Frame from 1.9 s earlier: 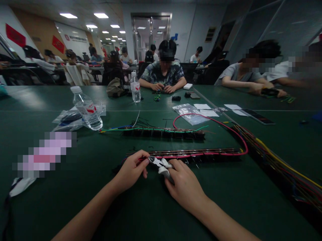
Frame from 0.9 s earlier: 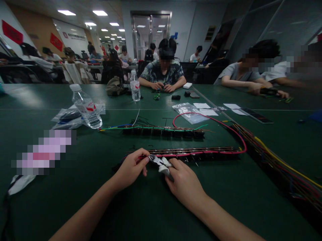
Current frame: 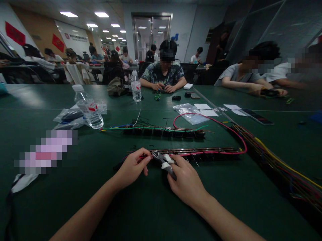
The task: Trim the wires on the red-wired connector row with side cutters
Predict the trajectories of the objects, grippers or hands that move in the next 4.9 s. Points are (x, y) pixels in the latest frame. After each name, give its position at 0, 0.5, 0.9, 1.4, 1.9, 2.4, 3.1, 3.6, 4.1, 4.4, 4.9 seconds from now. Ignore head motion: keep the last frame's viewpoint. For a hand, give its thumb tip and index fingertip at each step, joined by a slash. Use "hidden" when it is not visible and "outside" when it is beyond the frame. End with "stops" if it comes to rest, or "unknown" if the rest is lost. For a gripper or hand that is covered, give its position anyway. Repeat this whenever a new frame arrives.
right hand: (171, 172)/(167, 170) (171, 174)/(168, 171) (170, 174)/(168, 171) (171, 175)/(168, 172) stops

